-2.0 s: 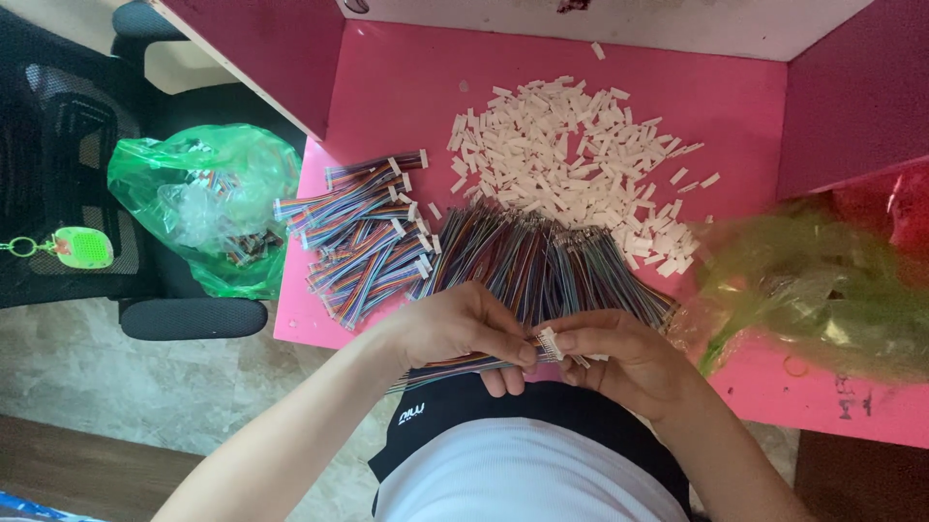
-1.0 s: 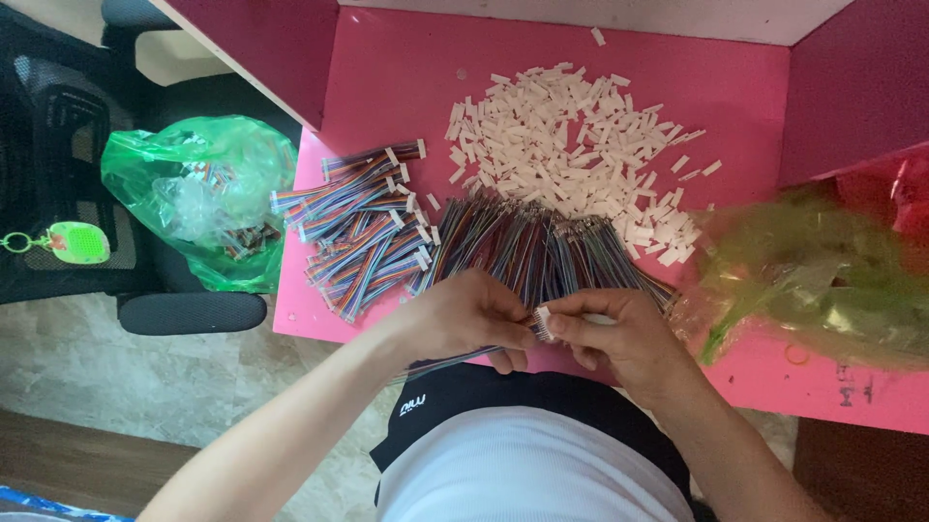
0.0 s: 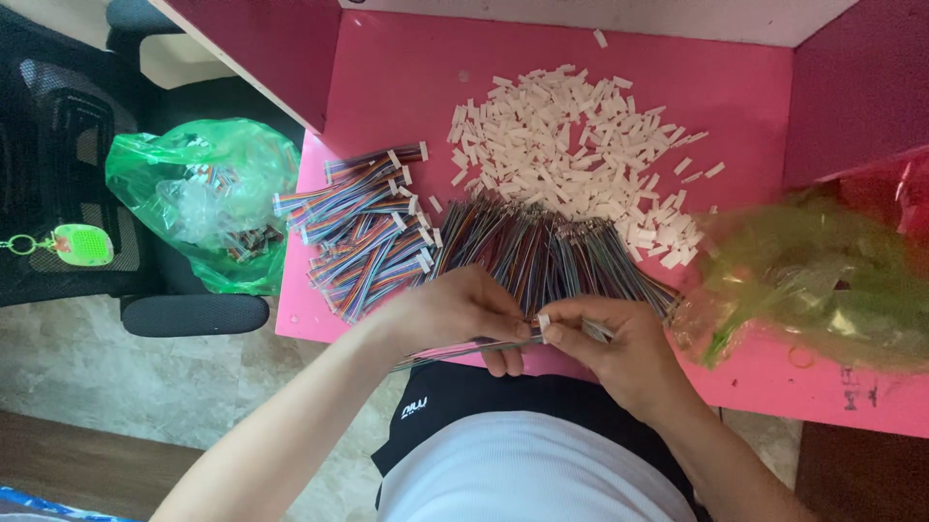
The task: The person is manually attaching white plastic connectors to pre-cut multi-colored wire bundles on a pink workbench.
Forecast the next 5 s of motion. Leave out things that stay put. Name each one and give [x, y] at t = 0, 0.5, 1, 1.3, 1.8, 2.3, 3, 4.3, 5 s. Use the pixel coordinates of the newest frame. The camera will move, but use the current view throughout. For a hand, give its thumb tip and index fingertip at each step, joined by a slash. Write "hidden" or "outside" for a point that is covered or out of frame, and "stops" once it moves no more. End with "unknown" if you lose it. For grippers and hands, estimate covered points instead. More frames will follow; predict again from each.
multi-colored wire bundle: [467, 348] [472, 351] [496, 324] [495, 316] [502, 323] [398, 274] hidden hidden hidden
white plastic connector: [544, 323] [546, 316] [536, 316] [545, 311] [528, 310] hidden hidden hidden hidden
multi-colored wire bundle: hidden hidden hidden hidden hidden hidden [509, 275] [519, 248] [492, 282]
left hand: [525, 330]/[520, 349] [516, 320]/[519, 334] [523, 324]/[517, 337] [521, 317]/[512, 324] [508, 313]/[503, 331] [427, 294]/[413, 291] [491, 336]/[488, 320] [515, 312]/[540, 313] [476, 237]/[501, 238]
right hand: [550, 332]/[541, 318] [554, 324]/[544, 315] [542, 326]/[535, 313] [554, 314]/[545, 305] [542, 308]/[531, 305] [586, 282]/[565, 285] [504, 312]/[497, 352] [535, 331]/[532, 342] [525, 360]/[535, 377]

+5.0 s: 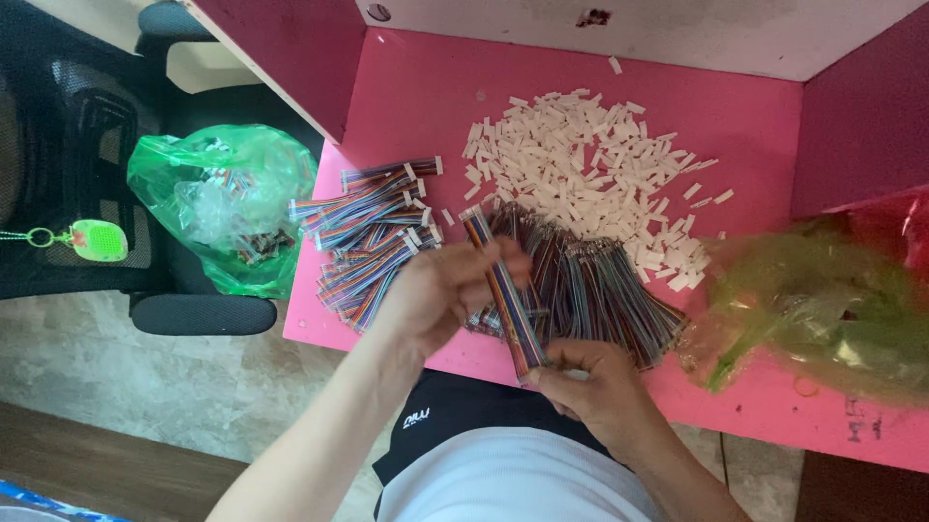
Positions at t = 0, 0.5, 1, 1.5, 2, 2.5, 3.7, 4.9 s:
multi-colored wire bundle: [502, 294] [507, 373] [489, 366] [472, 369] [477, 389] [471, 384] [457, 369] [465, 363]
white plastic connector: hidden hidden hidden [539, 319] [550, 354] [555, 351] [550, 351] [545, 329]
white plastic connector: hidden hidden hidden [582, 313] hidden hidden hidden [597, 340]
left hand: [489, 250]/[513, 252] [545, 318]/[555, 328] [544, 304]/[555, 316] [520, 324]/[533, 330] [533, 361]/[539, 373] [536, 361]/[542, 373] [526, 361]/[522, 374] [539, 351]/[528, 365]
right hand: [532, 373]/[541, 391] [568, 277]/[574, 322] [567, 282]/[556, 293] [568, 319]/[549, 291] [545, 325]/[533, 329] [560, 357]/[537, 318] [571, 348]/[548, 337] [550, 343]/[543, 332]

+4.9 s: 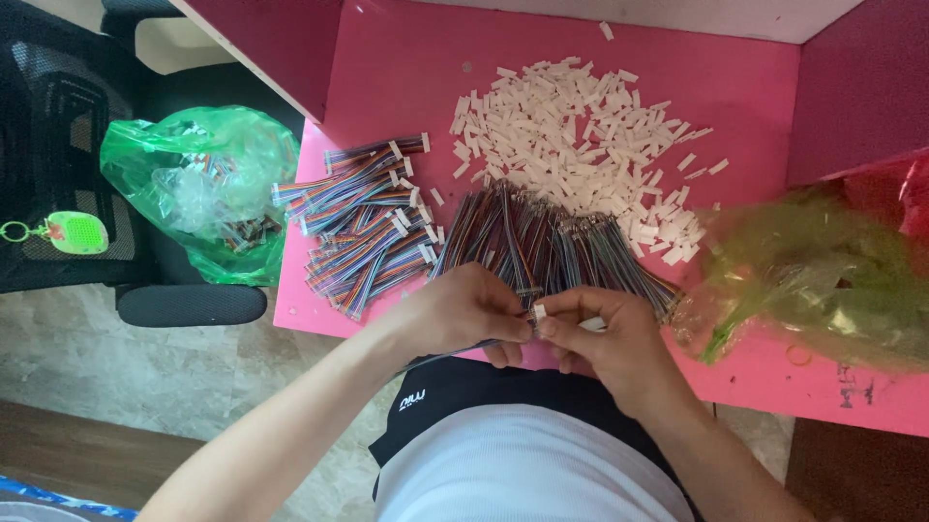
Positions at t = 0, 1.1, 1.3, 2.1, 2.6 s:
multi-colored wire bundle: [457, 349] [500, 308] [444, 280] hidden hidden
white plastic connector: [539, 313] [531, 308] [489, 269] hidden hidden
multi-colored wire bundle: hidden hidden hidden [515, 251] [530, 265]
white plastic connector: [591, 323] hidden hidden [569, 341] hidden
left hand: [532, 336]/[521, 350] [520, 320]/[509, 322] [456, 290]/[472, 282] [524, 292]/[522, 296] [530, 284]/[547, 289]
right hand: [543, 327]/[536, 316] [545, 316]/[538, 304] [546, 315]/[537, 307] [558, 305]/[541, 335] [536, 342]/[530, 357]

